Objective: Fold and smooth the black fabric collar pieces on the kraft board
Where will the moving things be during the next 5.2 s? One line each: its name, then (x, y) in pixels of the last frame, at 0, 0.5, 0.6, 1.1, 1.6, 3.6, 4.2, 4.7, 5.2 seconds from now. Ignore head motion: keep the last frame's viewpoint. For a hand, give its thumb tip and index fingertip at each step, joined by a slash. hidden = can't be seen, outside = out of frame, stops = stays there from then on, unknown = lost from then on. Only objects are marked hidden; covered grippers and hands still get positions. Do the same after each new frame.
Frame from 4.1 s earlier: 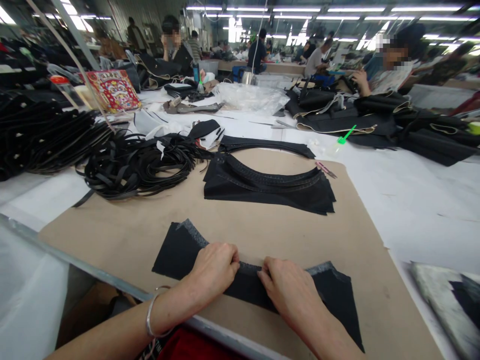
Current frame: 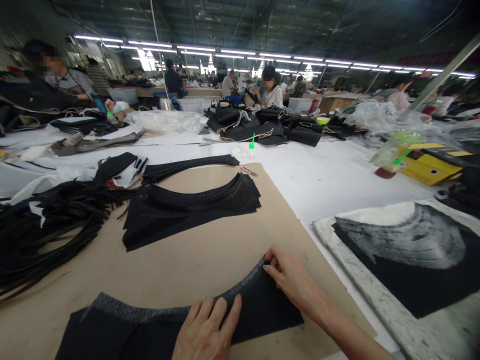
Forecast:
black curved fabric collar piece: (186, 323) (183, 325) (184, 325) (182, 327) (180, 328) (205, 328) (191, 341) (197, 341) (197, 348)
left hand: (223, 316)/(239, 296) (222, 316)/(239, 298) (224, 316)/(239, 297) (223, 317)/(239, 296) (222, 318)/(238, 297) (197, 345)/(209, 337) (124, 337)/(138, 330) (105, 351)/(118, 342) (125, 352)/(130, 341)
right hand: (270, 267)/(267, 264) (269, 263)/(270, 268) (269, 263)/(270, 267) (270, 264)/(270, 267) (270, 265)/(271, 269) (227, 324)/(211, 314) (219, 326)/(188, 321) unknown

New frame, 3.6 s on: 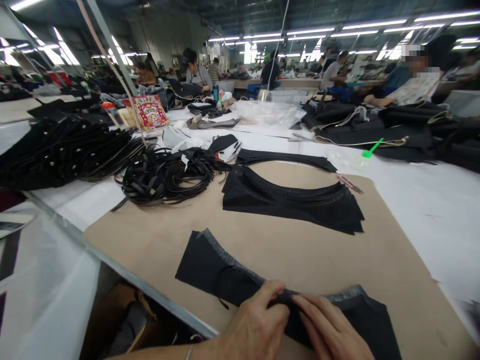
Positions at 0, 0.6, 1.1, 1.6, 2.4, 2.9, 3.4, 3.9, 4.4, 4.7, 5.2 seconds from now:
black curved fabric collar piece: (289, 312) (273, 311) (279, 317) (281, 322) (283, 318) (282, 319) (281, 318) (291, 316) (293, 313) (293, 310) (293, 308)
left hand: (281, 319)/(291, 322) (225, 269)/(233, 271) (214, 269)/(222, 269) (230, 280)/(230, 274) (230, 259)/(231, 264) (232, 259)/(229, 265) (231, 260)/(230, 265) (227, 258)/(225, 249) (218, 244)/(222, 241) stops
right hand: (315, 327)/(296, 305) (299, 321)/(270, 293) unknown

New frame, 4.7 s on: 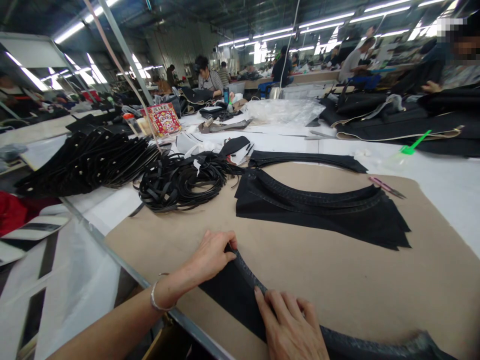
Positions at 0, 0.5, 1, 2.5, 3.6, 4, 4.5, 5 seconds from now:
black curved fabric collar piece: (324, 345) (323, 342) (254, 312) (237, 294) (233, 296) (231, 296) (228, 296) (228, 294)
left hand: (233, 254)/(235, 251) (233, 254)/(234, 250) (234, 254)/(232, 247) (220, 245)/(232, 244) (225, 247)/(237, 248) (228, 248)/(230, 254) (220, 246)/(230, 255) (214, 234)/(222, 240)

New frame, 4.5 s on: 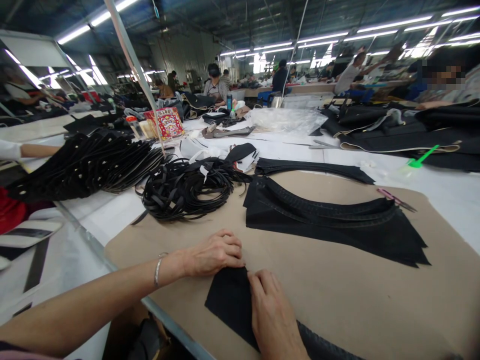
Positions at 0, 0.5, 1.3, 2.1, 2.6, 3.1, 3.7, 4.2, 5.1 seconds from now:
black curved fabric collar piece: (246, 320) (245, 317) outside outside outside outside outside outside outside
left hand: (235, 261)/(245, 271) (228, 248)/(236, 254) (232, 281)/(256, 285) (243, 296)/(266, 297) (245, 298)/(272, 304) (265, 332)/(296, 327) (254, 308)/(277, 311) (275, 320)/(294, 330) (279, 346)/(309, 343)
right hand: (263, 294)/(246, 281) (261, 295)/(245, 277) (270, 301)/(258, 302) (283, 320)/(268, 316) (301, 337)/(286, 335) (308, 343)/(292, 343) (299, 338)/(291, 341) (300, 341)/(295, 334) outside

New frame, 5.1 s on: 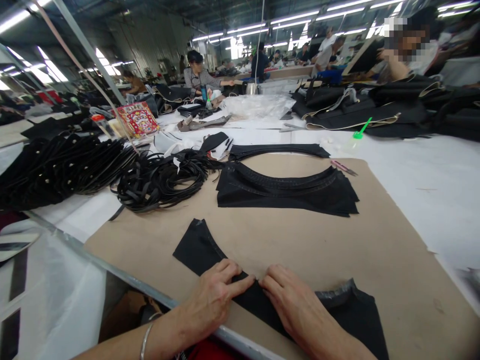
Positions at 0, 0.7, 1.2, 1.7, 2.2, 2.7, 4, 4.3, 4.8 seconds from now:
black curved fabric collar piece: (269, 306) (258, 304) (259, 309) (269, 317) (274, 320) (274, 323) (246, 301) (243, 297) (247, 299)
left hand: (235, 285)/(258, 279) (223, 274)/(248, 276) (239, 299)/(261, 286) (239, 298)/(267, 293) (251, 307)/(279, 301) (269, 321)/(291, 306) (255, 316)/(278, 303) (257, 312)/(284, 306) (283, 331)/(305, 318)
right hand: (272, 290)/(261, 296) (272, 294)/(263, 301) (278, 299)/(268, 305) (301, 314)/(286, 316) (302, 316)/(287, 315) (301, 314)/(298, 323) (295, 317)/(293, 325) (310, 324)/(307, 331) (319, 331)/(315, 335)

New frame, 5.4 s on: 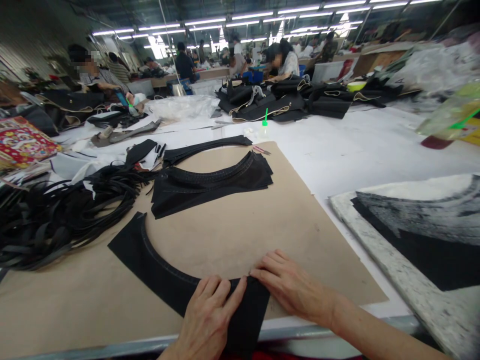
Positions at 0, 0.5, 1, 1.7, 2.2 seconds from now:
left hand: (223, 297)/(247, 278) (228, 296)/(251, 277) (240, 297)/(254, 277) (245, 298)/(256, 277) (251, 297)/(258, 276)
right hand: (264, 282)/(251, 280) (268, 285)/(261, 274) stops

